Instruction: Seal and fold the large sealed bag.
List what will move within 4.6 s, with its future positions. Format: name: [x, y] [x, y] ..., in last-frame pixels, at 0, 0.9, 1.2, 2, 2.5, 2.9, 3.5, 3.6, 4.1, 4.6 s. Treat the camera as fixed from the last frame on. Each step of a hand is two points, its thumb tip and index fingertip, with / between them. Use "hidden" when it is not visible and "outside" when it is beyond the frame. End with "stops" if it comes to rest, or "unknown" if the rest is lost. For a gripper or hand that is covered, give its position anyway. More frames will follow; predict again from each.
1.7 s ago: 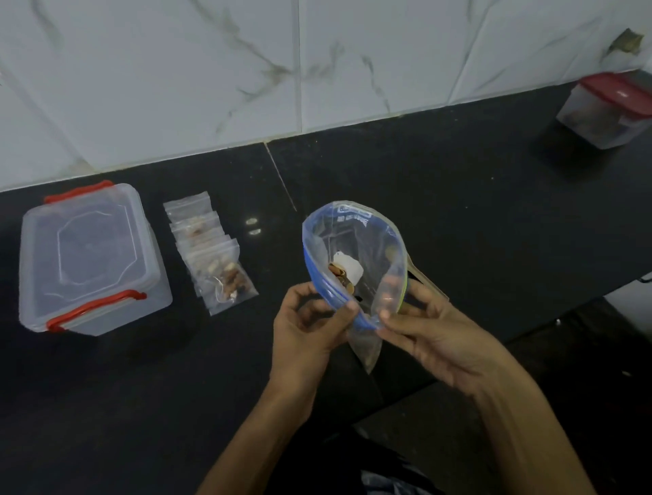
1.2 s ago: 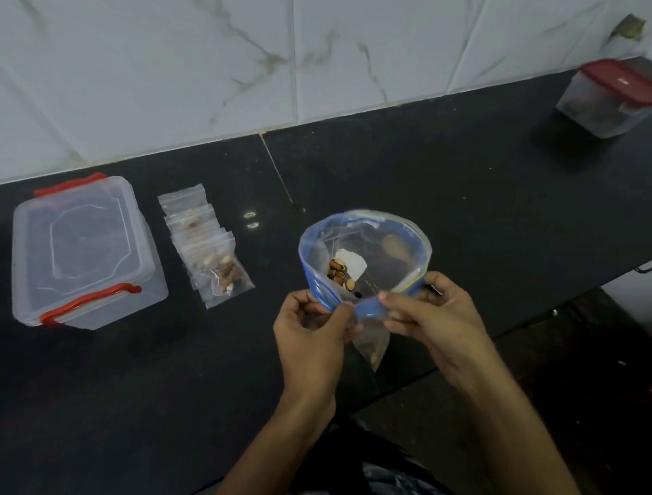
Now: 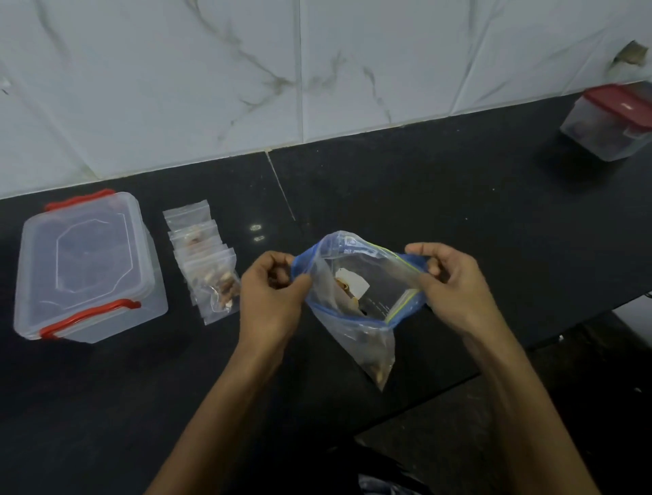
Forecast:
large blue-zip bag of nuts: [357, 298] [353, 307] [346, 296] [345, 291] [320, 281] [329, 301] [334, 308] [335, 308] [327, 311] [335, 303]
left hand: [308, 274]/[305, 263] [334, 237]/[322, 225] [313, 216]/[311, 219] [311, 315]/[314, 322] [294, 309]/[282, 285] [286, 353]/[275, 317] [291, 329]/[280, 309] [288, 305]/[280, 289] [270, 246]/[273, 244] [265, 247]/[272, 245]
right hand: [413, 275]/[401, 251] [352, 247]/[359, 241] [358, 266]/[374, 229] [394, 299]/[383, 299] [375, 301]/[364, 298] [406, 338]/[399, 345] [398, 269]/[390, 274] [388, 247]/[380, 254] [353, 241]/[350, 230] [372, 224]/[366, 224]

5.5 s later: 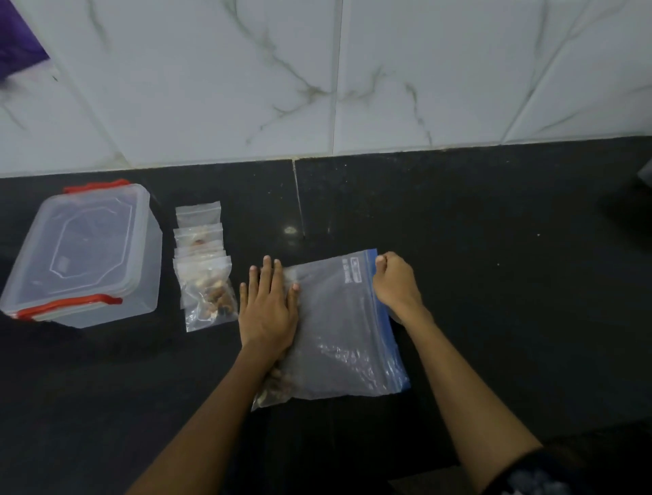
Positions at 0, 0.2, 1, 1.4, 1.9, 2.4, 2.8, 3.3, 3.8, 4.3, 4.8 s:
large blue-zip bag of nuts: [328, 330] [330, 328] [295, 329] [280, 348] [266, 338] [258, 335] [260, 323] [263, 326] [263, 322] [266, 317] [276, 312]
left hand: [295, 284]/[276, 259] [297, 274]/[275, 250] [232, 258]/[238, 269] [190, 290]/[208, 293] [180, 292]/[191, 283] [188, 285]/[193, 277] [207, 275]/[206, 262] [259, 267]/[250, 239] [279, 261]/[266, 251] [285, 263]/[281, 254] [264, 261]/[264, 256]
right hand: [376, 254]/[372, 269] [357, 252]/[363, 272] [247, 267]/[255, 275] [207, 301]/[208, 308] [226, 288]/[235, 280] [244, 268]/[250, 266] [268, 268]/[268, 243] [293, 259]/[286, 258] [345, 247]/[333, 249] [296, 253]/[296, 257] [281, 255]/[287, 260]

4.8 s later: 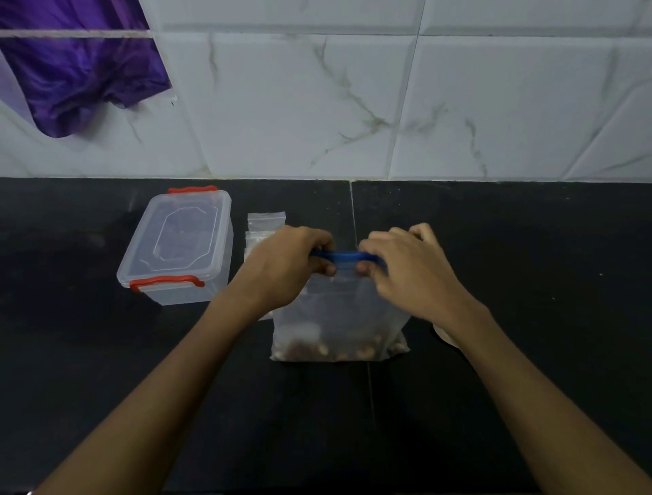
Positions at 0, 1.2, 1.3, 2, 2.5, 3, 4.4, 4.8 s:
large blue-zip bag of nuts: [340, 308] [351, 347] [350, 348] [345, 335] [345, 327] [342, 319] [337, 313] [340, 312]
left hand: [334, 262]/[334, 258] [288, 393]/[273, 390] [308, 411]/[300, 390] [290, 372]/[285, 374] [295, 363]/[298, 354] [302, 363]/[297, 342] [298, 326]/[305, 312] [298, 308]/[304, 297]
right hand: [351, 258]/[355, 263] [431, 369]/[436, 372] [399, 390]/[405, 375] [399, 378]/[395, 362] [397, 368]/[389, 348] [386, 323]/[378, 325] [382, 310]/[368, 303] [377, 322]/[373, 309]

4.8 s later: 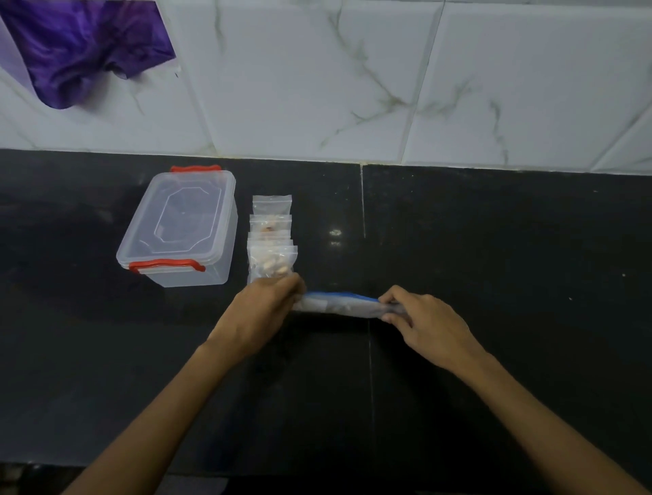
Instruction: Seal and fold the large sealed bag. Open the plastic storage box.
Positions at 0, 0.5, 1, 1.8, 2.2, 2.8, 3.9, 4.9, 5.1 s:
large blue-zip bag of nuts: [343, 304] [331, 236] [314, 240] [311, 235] stops
clear storage box with red latches: [183, 235] [183, 235] [183, 235] [183, 235] [183, 234] [114, 213] [283, 328] stops
clear plastic box lid: [178, 217] [178, 217] [178, 217] [178, 217] [178, 220] [115, 198] [281, 323] [289, 320] [287, 321]
left hand: [300, 299]/[307, 287] [328, 265]/[324, 239] [320, 265]/[327, 259] [149, 253]/[72, 258] [172, 268]/[163, 263] [48, 284]/[43, 229] [203, 316]/[210, 297] [199, 321]/[212, 325] [217, 299]/[228, 302]
right hand: [381, 316]/[378, 302] [339, 263]/[334, 261] [325, 253]/[321, 262] [214, 168]/[207, 144] [204, 178]/[199, 160] [200, 108]/[207, 86] [357, 307]/[365, 305] [355, 302]/[366, 304] [355, 302]/[366, 305]

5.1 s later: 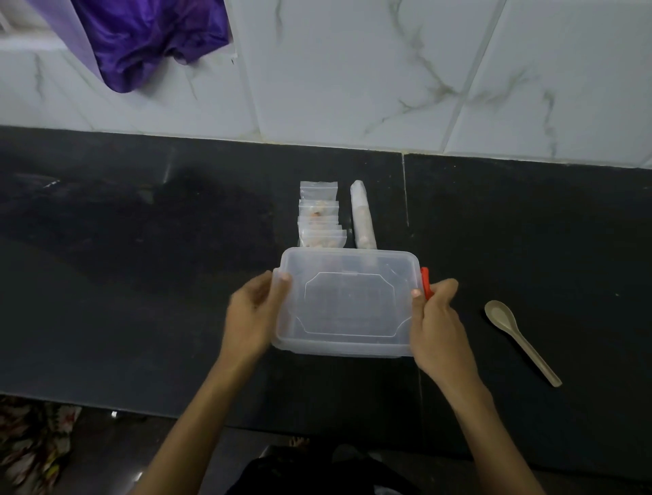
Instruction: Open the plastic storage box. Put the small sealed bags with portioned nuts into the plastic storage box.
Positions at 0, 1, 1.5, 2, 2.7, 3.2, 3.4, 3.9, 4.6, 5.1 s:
clear plastic box lid: [348, 300] [351, 302] [351, 302] [351, 301] [351, 300] [356, 296] [358, 290] [225, 220] [221, 275] [223, 275]
left hand: [286, 277]/[292, 280] [290, 290]/[283, 290] [265, 288]/[288, 297] [268, 288]/[290, 293] [270, 288]/[287, 296] [272, 283]/[295, 288] [271, 283]/[290, 288] [182, 303]/[195, 291] [219, 337]/[227, 324] [215, 317]/[211, 302]
right hand: [413, 286]/[422, 289] [434, 303]/[424, 300] [427, 300]/[418, 303] [433, 303]/[434, 301] [429, 310]/[422, 300] [433, 311]/[422, 297] [444, 303]/[435, 288] [269, 166]/[269, 139] [244, 231]/[237, 221] [303, 188]/[286, 185]

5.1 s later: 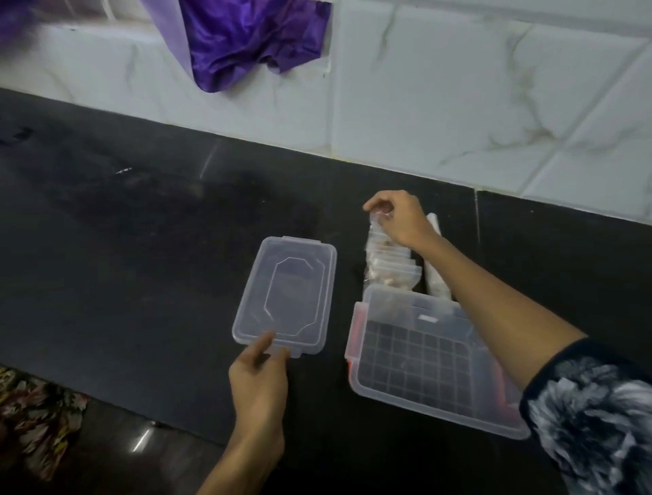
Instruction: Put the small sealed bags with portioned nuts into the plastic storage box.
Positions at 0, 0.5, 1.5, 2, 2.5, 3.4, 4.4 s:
large blue-zip bag of nuts: [436, 267] [439, 263] [497, 227] [439, 318] [421, 337] [420, 343] [420, 343]
left hand: [288, 346]/[282, 327] [446, 264]/[446, 264] [478, 246]/[475, 202] [413, 316]/[420, 305] [410, 333]/[409, 311] [367, 292]/[364, 294] [371, 289]/[364, 293]
right hand: [382, 215]/[364, 209] [449, 247]/[422, 226] [526, 219]/[532, 214] [457, 330]/[468, 310] [439, 364]/[442, 324] [413, 298]/[423, 303] [397, 292]/[408, 297]

